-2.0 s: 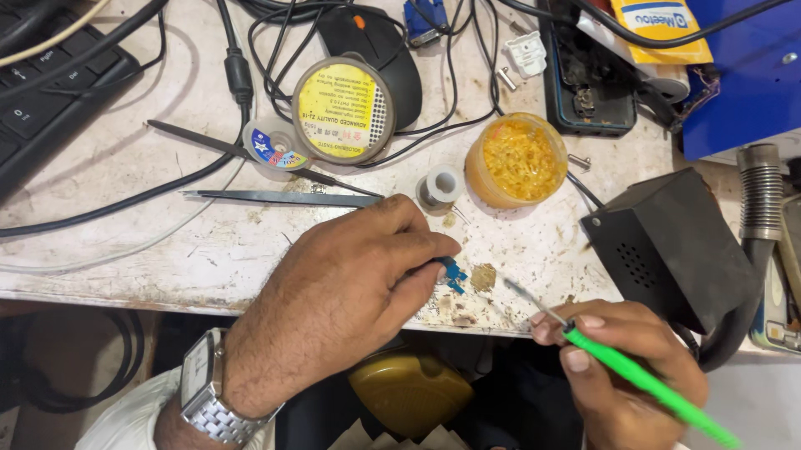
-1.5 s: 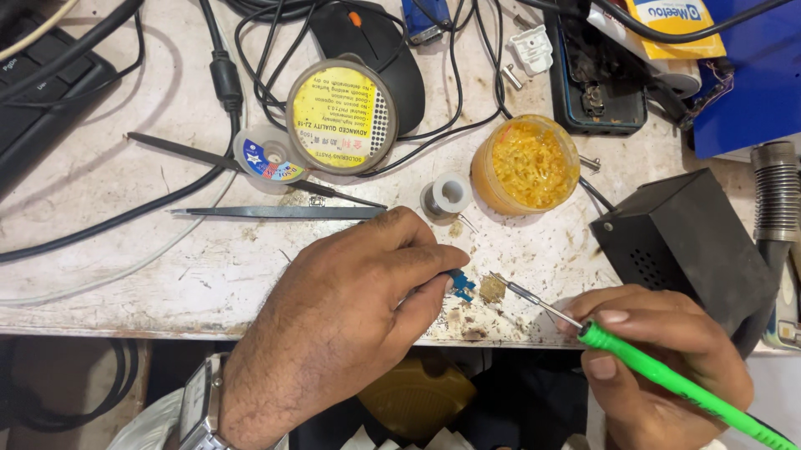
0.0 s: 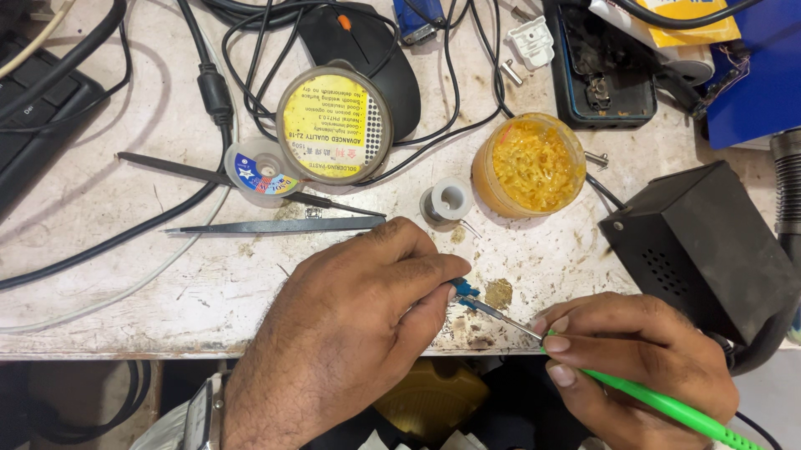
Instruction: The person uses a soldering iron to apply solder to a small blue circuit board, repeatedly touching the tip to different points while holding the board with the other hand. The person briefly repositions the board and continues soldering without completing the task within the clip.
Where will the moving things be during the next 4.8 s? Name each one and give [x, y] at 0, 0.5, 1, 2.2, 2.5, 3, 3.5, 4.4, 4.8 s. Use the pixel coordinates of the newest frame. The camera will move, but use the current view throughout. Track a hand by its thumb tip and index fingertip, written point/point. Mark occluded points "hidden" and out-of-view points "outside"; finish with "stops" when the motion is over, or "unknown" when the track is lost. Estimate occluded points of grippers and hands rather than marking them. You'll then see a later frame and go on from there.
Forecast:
green-handled soldering iron: [603, 376] [596, 376] [591, 375] [597, 375] [596, 375] [593, 375] [593, 376] [591, 380] [587, 384]

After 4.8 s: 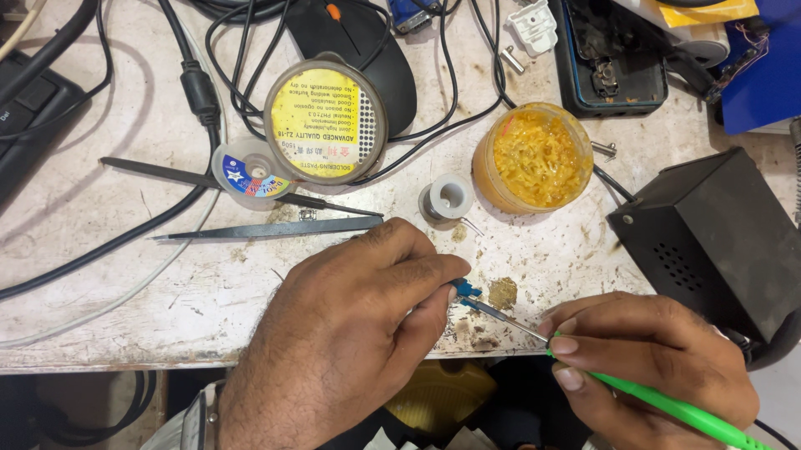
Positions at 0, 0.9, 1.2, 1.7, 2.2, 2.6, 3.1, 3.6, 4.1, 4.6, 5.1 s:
green-handled soldering iron: [608, 380] [608, 379] [606, 379] [603, 380] [631, 390] [644, 364] [650, 362] [608, 381] [590, 370] [584, 373] [584, 372]
small blue circuit board: [463, 289] [463, 289] [461, 288] [459, 290] [458, 294] [449, 284] [445, 308] [439, 291] stops
left hand: [445, 302]/[456, 275] [442, 302]/[456, 276] [439, 302]/[453, 278] [439, 303]/[454, 277] [439, 306]/[456, 279] [439, 294]/[432, 270] [436, 286]/[444, 280] [428, 282]/[421, 271] stops
right hand: [545, 356]/[568, 347] [548, 357]/[566, 339] [550, 357]/[568, 342] [549, 360]/[565, 345] [566, 364]/[585, 356] [609, 355]/[631, 347] [630, 355]/[640, 351] [578, 348]/[588, 343] [557, 338]/[571, 330] [543, 346]/[562, 336] [546, 347]/[567, 332]

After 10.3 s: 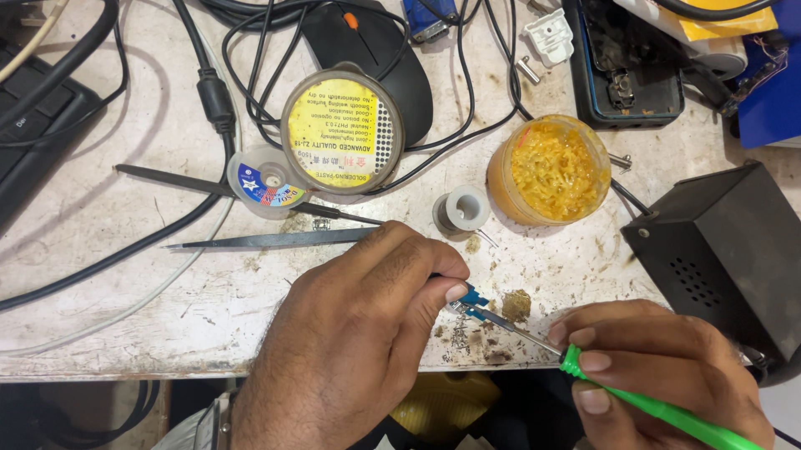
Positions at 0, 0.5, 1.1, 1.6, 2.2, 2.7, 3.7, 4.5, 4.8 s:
green-handled soldering iron: [616, 392] [614, 392] [609, 387] [714, 316] [762, 270] [678, 398] [615, 380] stops
small blue circuit board: [472, 297] [470, 297] [467, 296] [467, 307] [459, 335] [476, 317] [473, 296] stops
left hand: [461, 289]/[453, 278] [460, 288]/[452, 280] [456, 287]/[449, 278] [452, 295]/[446, 284] [447, 322]/[439, 310] [470, 302]/[463, 291] [462, 284]/[456, 279] stops
right hand: [575, 363]/[594, 352] [574, 360]/[593, 351] [568, 359]/[590, 347] [674, 299]/[688, 293] [681, 255]/[706, 230] [633, 374]/[649, 370] [576, 357]/[595, 347] [581, 352]/[599, 342] [576, 351]/[596, 340]

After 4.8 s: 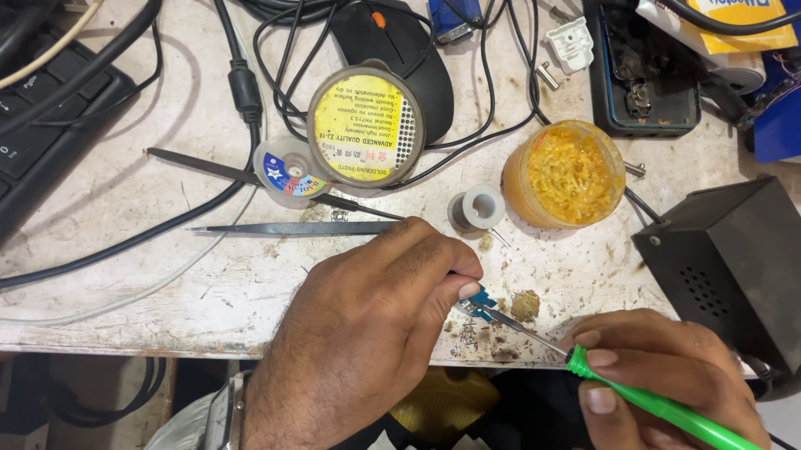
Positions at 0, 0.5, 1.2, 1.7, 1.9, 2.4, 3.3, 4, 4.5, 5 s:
right hand: [582, 362]/[603, 352] [577, 358]/[602, 350] [580, 358]/[602, 352] [591, 359]/[608, 349] [588, 361]/[603, 352] [589, 358]/[605, 354] [590, 359]/[603, 356] [597, 357]/[612, 357] [596, 354]/[607, 353] [592, 351]/[605, 351]

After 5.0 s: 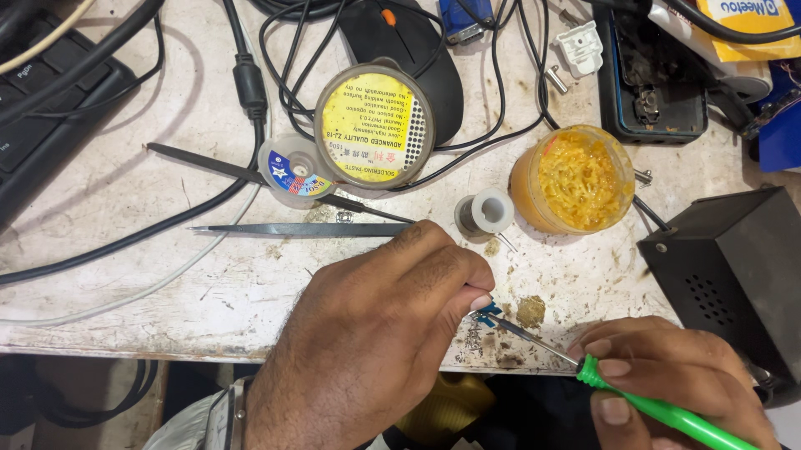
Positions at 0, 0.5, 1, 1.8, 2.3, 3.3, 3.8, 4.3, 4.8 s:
green-handled soldering iron: [631, 397] [628, 398] [631, 398] [689, 411] [694, 433] outside outside outside outside
small blue circuit board: [488, 310] [487, 309] [490, 310] [499, 319] [521, 391] outside outside outside outside
left hand: [482, 299]/[473, 291] [481, 297]/[473, 288] [481, 298]/[475, 288] [486, 303]/[481, 287] [505, 381]/[496, 342] outside outside outside outside
right hand: [595, 365]/[609, 366] [595, 363]/[609, 365] [598, 370]/[613, 365] [668, 395]/[693, 381] [592, 431]/[662, 447] outside outside outside outside

